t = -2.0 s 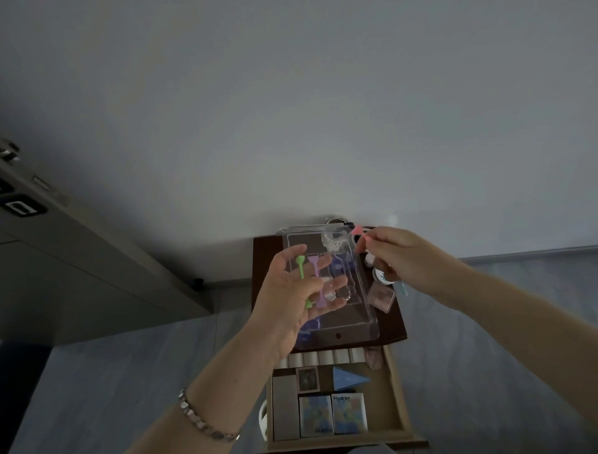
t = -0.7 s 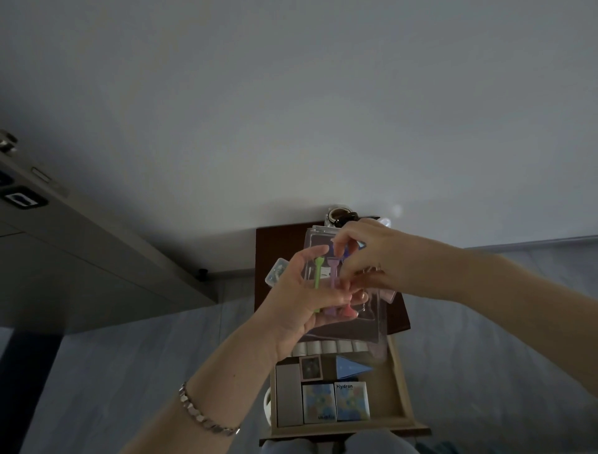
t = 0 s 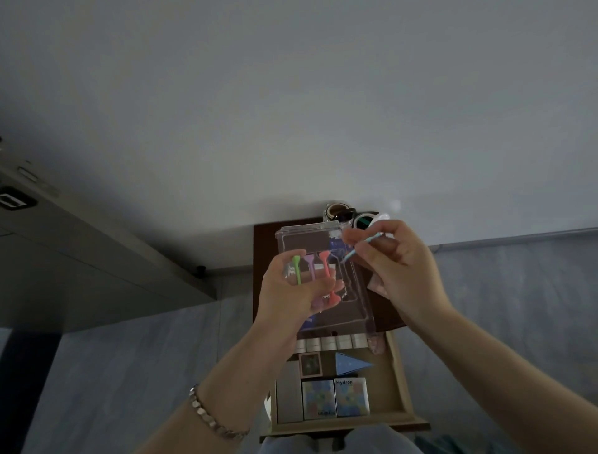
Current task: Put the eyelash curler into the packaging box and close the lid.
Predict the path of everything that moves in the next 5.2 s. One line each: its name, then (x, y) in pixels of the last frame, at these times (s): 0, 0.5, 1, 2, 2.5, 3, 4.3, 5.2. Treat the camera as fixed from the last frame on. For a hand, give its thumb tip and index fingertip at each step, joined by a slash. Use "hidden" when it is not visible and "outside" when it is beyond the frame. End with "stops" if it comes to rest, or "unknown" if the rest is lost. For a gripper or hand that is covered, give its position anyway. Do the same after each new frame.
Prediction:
clear plastic packaging box: (324, 281) (309, 275) (296, 272) (300, 274) (333, 283) (344, 308) (343, 309) (339, 308)
pink eyelash tool: (329, 278) (320, 276) (302, 272) (302, 275) hidden hidden hidden hidden
light blue eyelash tool: (363, 246) (332, 270) (311, 269) (307, 273) hidden hidden hidden hidden
white instruction card: (320, 272) (320, 272) (320, 272) (321, 261) (334, 278) (341, 305) (343, 303) (338, 299)
left hand: (336, 281)/(312, 247) (333, 278)/(305, 251) (310, 278)/(292, 259) (289, 264)/(294, 262) (333, 276)/(332, 269) (342, 298)/(344, 293) (330, 325)/(338, 313) (330, 314)/(329, 333)
right hand: (357, 245)/(359, 231) (337, 284)/(332, 273) (342, 294)/(337, 284) (328, 279)/(338, 256) (340, 295)/(345, 283) (354, 296)/(348, 304) (368, 287)/(364, 293) (351, 315)/(347, 334)

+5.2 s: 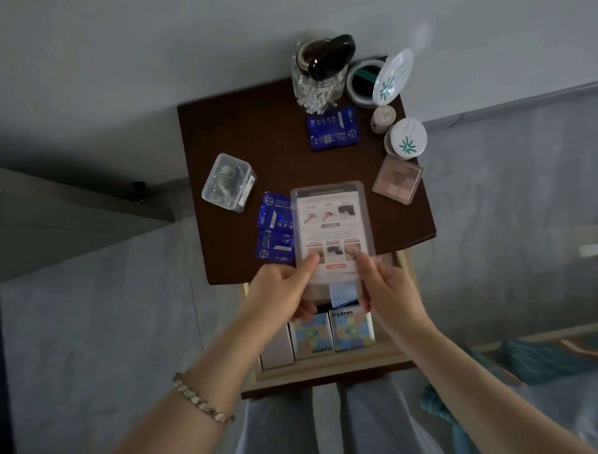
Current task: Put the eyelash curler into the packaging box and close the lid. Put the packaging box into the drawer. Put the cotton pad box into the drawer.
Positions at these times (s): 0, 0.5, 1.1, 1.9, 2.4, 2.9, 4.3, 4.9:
clear plastic packaging box: (333, 243) (327, 265) (331, 306) (323, 334) stops
pink eyelash tool: hidden hidden (330, 314) (321, 340) stops
light blue eyelash tool: hidden hidden (333, 321) (322, 347) stops
white instruction card: (332, 236) (324, 260) hidden hidden hidden hidden hidden hidden
blue triangular box: (344, 292) (344, 292) (342, 292) (339, 291) (325, 298) (333, 297) stops
black round compact: (324, 56) (324, 56) (324, 56) (324, 56) (324, 56) (324, 56) (370, 273) (364, 332)
left hand: (318, 256)/(318, 286) (308, 261)/(289, 235) (306, 297)/(316, 282) (289, 293)/(296, 288) (290, 283)/(299, 280) (293, 155)/(304, 147) (370, 261)/(373, 246) (331, 271)/(339, 268)
right hand: (356, 253)/(350, 289) (349, 262)/(367, 292) (331, 298)/(328, 286) (350, 299)/(347, 276) (345, 298)/(339, 282) (345, 98)/(353, 38) (369, 263)/(370, 252) (364, 313)/(365, 306)

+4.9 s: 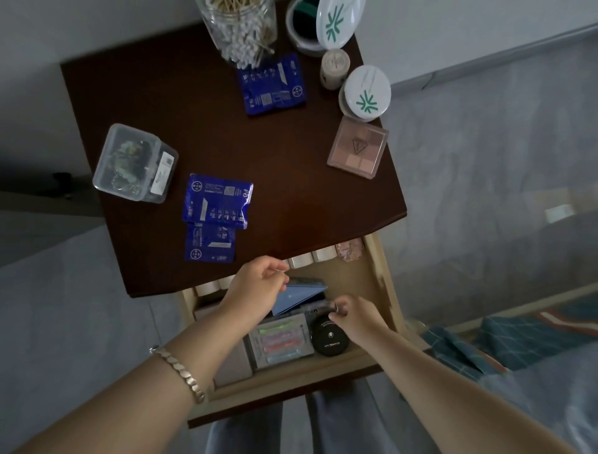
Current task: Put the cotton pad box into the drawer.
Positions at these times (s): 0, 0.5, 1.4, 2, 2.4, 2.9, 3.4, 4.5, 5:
black round compact: (330, 334) (332, 331) (332, 331) (332, 331) (332, 331) (332, 331) (332, 331) (335, 329) (367, 311)
large white compact with green logo: (322, 22) (328, 19) outside (298, 177) (311, 206) (333, 248) (372, 294) (360, 285) (360, 285)
left hand: (280, 268)/(291, 264) (257, 129)/(274, 121) (282, 82)/(273, 61) (277, 172)/(259, 145) (289, 191)/(295, 167) (305, 177)/(312, 180) (318, 267)/(326, 262) (290, 270)/(301, 268) (293, 270)/(303, 269)
right hand: (329, 311)/(332, 301) (337, 24)/outside outside (310, 201)/(334, 115) (309, 218)/(326, 129) (309, 234)/(333, 222) (355, 294)/(351, 281) (330, 331)/(329, 311) (364, 307)/(354, 295)

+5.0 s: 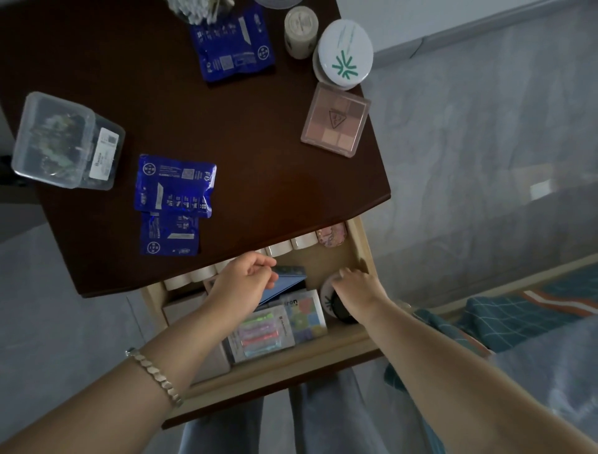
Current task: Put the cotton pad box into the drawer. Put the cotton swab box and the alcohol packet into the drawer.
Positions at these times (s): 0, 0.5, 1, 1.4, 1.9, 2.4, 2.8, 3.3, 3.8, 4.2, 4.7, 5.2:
small white powder jar with green logo: (344, 54) (344, 54) (334, 58) (315, 167) (316, 246) (342, 298) (354, 313) (354, 313) (354, 313) (354, 313) (354, 313) hidden
pink square eyeshadow palette: (335, 119) (335, 119) (335, 119) (335, 119) (335, 119) (335, 119) (335, 119) (331, 127) (294, 285) (297, 284) (342, 313) (348, 313)
left hand: (266, 263)/(278, 260) (266, 188)/(282, 181) (267, 163)/(281, 155) (298, 144)/(314, 154) (301, 216)/(310, 223) (280, 243)/(287, 243) (272, 232)/(283, 227) (262, 225)/(275, 220) (264, 237)/(304, 250) (288, 259)/(295, 253) (278, 281)/(285, 272) (270, 272)/(280, 266)
right hand: (346, 296)/(337, 283) (332, 99)/(346, 42) (314, 86)/(346, 12) (283, 204)/(305, 114) (296, 273)/(296, 211) (329, 313)/(327, 274) (337, 273)/(318, 256) (320, 156)/(325, 80) (284, 317)/(278, 238) (312, 260)/(300, 238) (338, 306)/(327, 298) (348, 308)/(328, 283)

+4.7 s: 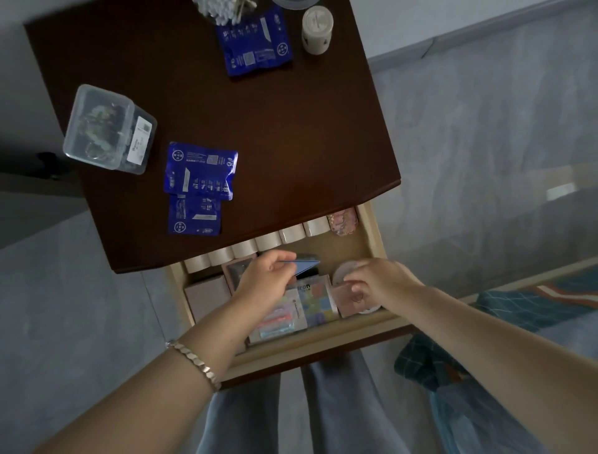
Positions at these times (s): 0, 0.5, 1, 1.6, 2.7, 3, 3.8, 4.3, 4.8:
pink square eyeshadow palette: (353, 297) (359, 298) (367, 297) stops
small beige bottle: (317, 30) (317, 30) (317, 30) (297, 59) (346, 236) (341, 221) stops
clear cotton swab jar: (224, 10) (224, 10) (224, 10) (224, 10) (224, 10) (224, 10) (224, 10) (219, 7) (275, 159)
clear round lid: (296, 4) (296, 4) (296, 4) (296, 4) (296, 4) (296, 4) outside outside (309, 153)
left hand: (294, 259)/(300, 252) (287, 251)/(296, 245) (277, 200)/(289, 199) (258, 119)/(264, 120) (295, 264)/(306, 240) (273, 232)/(283, 225) (220, 0)/outside (233, 9)/outside (266, 189)/(232, 151)
right hand: (349, 288)/(339, 281) (359, 292)/(340, 268) (342, 218)/(326, 214) (284, 72)/(292, 37) (332, 235)/(352, 224) (341, 229)/(354, 206) (319, 18)/outside outside (313, 90)/(298, 87)

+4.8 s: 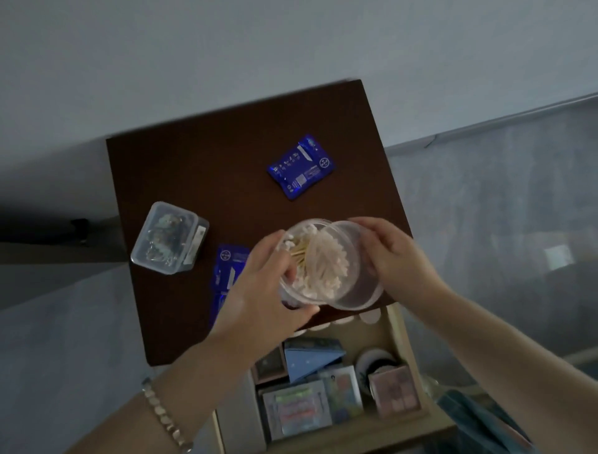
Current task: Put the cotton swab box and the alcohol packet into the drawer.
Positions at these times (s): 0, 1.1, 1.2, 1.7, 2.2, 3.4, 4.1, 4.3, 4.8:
clear cotton swab jar: (313, 263) (317, 312) (314, 305) (324, 315) (357, 225) (366, 245) stops
clear round lid: (348, 265) (346, 315) (344, 309) (348, 318) (362, 225) (372, 246) stops
single blue packet: (301, 167) (301, 167) (301, 167) (301, 167) (301, 167) (283, 320) (325, 338) (332, 340) (317, 352)
pair of blue packets: (227, 276) (227, 276) (227, 276) (227, 276) (227, 276) (230, 309) (284, 327) (286, 339) (284, 358)
left hand: (317, 310)/(295, 285) (335, 367)/(329, 272) (332, 363)/(324, 268) (337, 367)/(330, 273) (271, 330)/(267, 246) (233, 313)/(227, 317) (302, 323)/(272, 336) (305, 335)/(281, 340) (303, 309)/(303, 325)
right hand: (362, 227)/(346, 219) (323, 321)/(334, 276) (313, 349)/(337, 262) (315, 315)/(342, 291) (317, 248)/(365, 181) (279, 315)/(285, 297) (323, 319)/(310, 332) (333, 324)/(321, 321) (323, 331)/(299, 322)

